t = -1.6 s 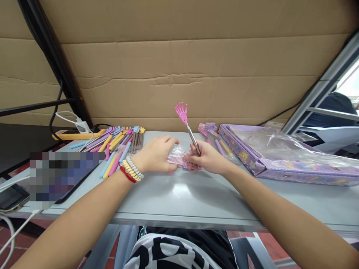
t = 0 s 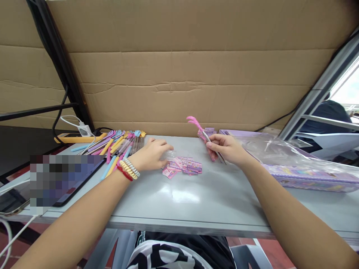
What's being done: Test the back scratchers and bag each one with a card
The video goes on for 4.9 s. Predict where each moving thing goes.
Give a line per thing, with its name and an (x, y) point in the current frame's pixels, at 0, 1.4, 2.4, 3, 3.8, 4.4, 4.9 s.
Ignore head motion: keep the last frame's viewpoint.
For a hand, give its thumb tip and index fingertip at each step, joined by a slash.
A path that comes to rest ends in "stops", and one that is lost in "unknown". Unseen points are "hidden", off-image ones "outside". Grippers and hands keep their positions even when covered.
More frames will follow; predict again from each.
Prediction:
pink telescopic back scratcher: (206, 137) (203, 140) (214, 138) (211, 148) (210, 150) (208, 151) (196, 142)
clear plastic bag: (171, 153) (192, 169) stops
pink handle grip: hidden hidden (131, 158) (170, 151) (170, 154) (172, 155) (161, 143)
left hand: (167, 160)/(173, 152) (119, 159)/(119, 156) (139, 140)/(135, 147) (172, 152)/(176, 151) (174, 155)/(167, 159) (174, 156)/(170, 161) (157, 144)/(150, 150)
right hand: (205, 144)/(207, 146) (197, 147)/(204, 155) (205, 136)/(205, 148) (210, 135)/(193, 147) (204, 144)/(196, 150) (199, 146)/(190, 150) (215, 160)/(199, 141)

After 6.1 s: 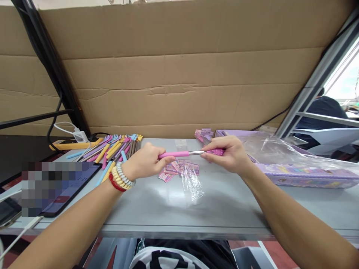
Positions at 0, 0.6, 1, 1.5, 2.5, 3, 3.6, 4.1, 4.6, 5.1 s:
pink telescopic back scratcher: (192, 153) (188, 157) (188, 157) (188, 157) (182, 155) (183, 143) (209, 126) (178, 147) (209, 125) (193, 129)
left hand: (174, 158)/(157, 164) (172, 161)/(158, 168) (175, 160)/(159, 171) (175, 162)/(157, 174) (178, 158)/(177, 157) (167, 146)/(166, 150) (127, 133)/(128, 135) (179, 150)/(177, 151) (126, 130)/(129, 130) (145, 137)/(146, 137)
right hand: (201, 154)/(201, 155) (194, 158)/(194, 160) (194, 159)/(194, 159) (192, 160)/(193, 160) (190, 155)/(191, 154) (207, 129)/(207, 139) (303, 105)/(296, 118) (187, 142)/(189, 155) (317, 111)/(290, 120) (254, 110)/(246, 126)

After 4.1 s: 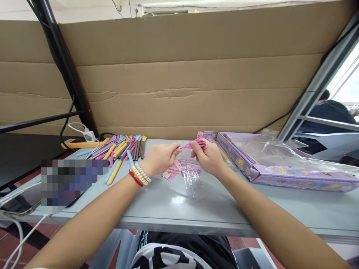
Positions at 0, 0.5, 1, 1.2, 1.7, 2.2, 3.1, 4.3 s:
pink telescopic back scratcher: (182, 147) (212, 127) (196, 130) (180, 149) (181, 151) (211, 126) (186, 149) (197, 150)
left hand: (183, 150)/(180, 151) (132, 130)/(135, 130) (150, 137)/(151, 137) (176, 150)/(175, 151) (181, 154)/(177, 155) (134, 132)/(135, 133) (181, 154)/(181, 150) unknown
right hand: (190, 142)/(192, 155) (316, 115)/(290, 123) (254, 114)/(247, 129) (193, 142)/(197, 155) (191, 148)/(190, 159) unknown

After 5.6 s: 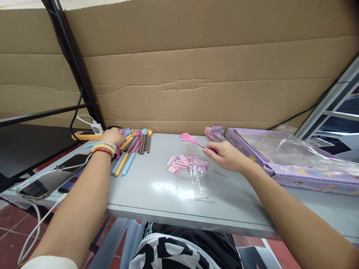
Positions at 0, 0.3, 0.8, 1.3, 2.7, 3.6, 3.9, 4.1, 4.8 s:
pink telescopic back scratcher: (203, 146) (203, 149) (203, 150) (201, 151) (220, 137) (216, 163) (214, 162) (215, 148) (209, 147)
clear plastic bag: (197, 169) (197, 169) (197, 169) (197, 169) (197, 169) (197, 169) (197, 167) (195, 155) (184, 146)
pink handle grip: hidden hidden hidden hidden (220, 154) (238, 182) (233, 180) (230, 173) (219, 170)
left hand: (126, 141)/(121, 142) (124, 143)/(122, 142) (145, 147)/(143, 146) (135, 143)/(132, 144) (141, 139)/(138, 144) (161, 150)/(160, 147) (162, 150)/(160, 147) (173, 143)/(167, 152) (189, 151)/(186, 152)
right hand: (203, 151)/(213, 157) (203, 152)/(210, 158) (202, 153)/(204, 155) (203, 152)/(202, 156) (217, 130)/(216, 137) (201, 175)/(211, 169) (206, 172)/(210, 162) (204, 159)/(214, 152) (196, 150)/(209, 152)

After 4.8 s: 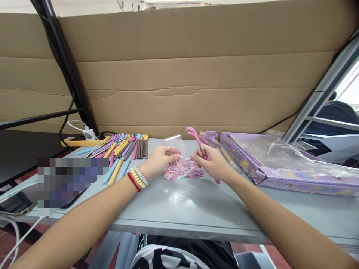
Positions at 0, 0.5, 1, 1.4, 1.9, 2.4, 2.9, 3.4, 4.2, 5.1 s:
pink telescopic back scratcher: (204, 153) (200, 156) (198, 157) (192, 158) (190, 158) (176, 146) (171, 147) (168, 147) (174, 147) (176, 144)
clear plastic bag: (179, 153) (163, 138) (164, 140) (170, 146) (166, 145) (156, 136) (150, 136) (156, 137) (173, 149) (176, 145)
pink handle grip: (215, 176) hidden hidden hidden hidden (189, 153) (183, 156) (180, 159) (177, 157) (179, 153)
left hand: (184, 158)/(181, 159) (171, 139)/(169, 145) (178, 146)/(176, 144) (186, 155)/(186, 154) (181, 149)/(182, 153) (163, 136)/(164, 139) (174, 145)/(172, 149) (177, 149)/(176, 151) (188, 165)/(189, 170) (189, 162)/(186, 160)
right hand: (191, 156)/(204, 159) (196, 155)/(208, 164) (194, 157)/(203, 166) (189, 160)/(188, 147) (187, 162)/(193, 160) (192, 157)/(192, 152) (189, 165)/(187, 147) (187, 172)/(188, 152) (185, 176)/(183, 162) (184, 171)/(184, 165)

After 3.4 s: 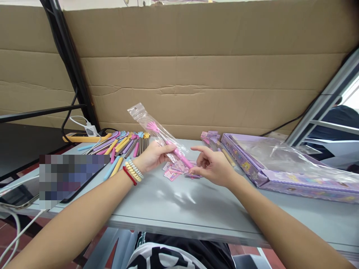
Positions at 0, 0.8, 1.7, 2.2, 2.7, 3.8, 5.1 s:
pink telescopic back scratcher: (170, 145) (175, 146) (178, 142) (172, 138) (177, 137) (166, 131) (182, 139)
clear plastic bag: (158, 134) (174, 147) (177, 143) (170, 139) (176, 132) (166, 123) (193, 133)
pink handle grip: (181, 157) (178, 155) (180, 151) (174, 145) (179, 149) (167, 143) (170, 145)
left hand: (178, 147)/(178, 149) (189, 164)/(190, 169) (190, 161)/(187, 159) (186, 156)/(181, 150) (189, 161)/(185, 151) (173, 150)/(170, 141) (160, 151)/(165, 150)
right hand: (188, 171)/(190, 150) (186, 174)/(184, 160) (184, 170)/(185, 164) (184, 181)/(183, 175) (188, 165)/(190, 169) (198, 161)/(199, 162) (198, 163)/(197, 162)

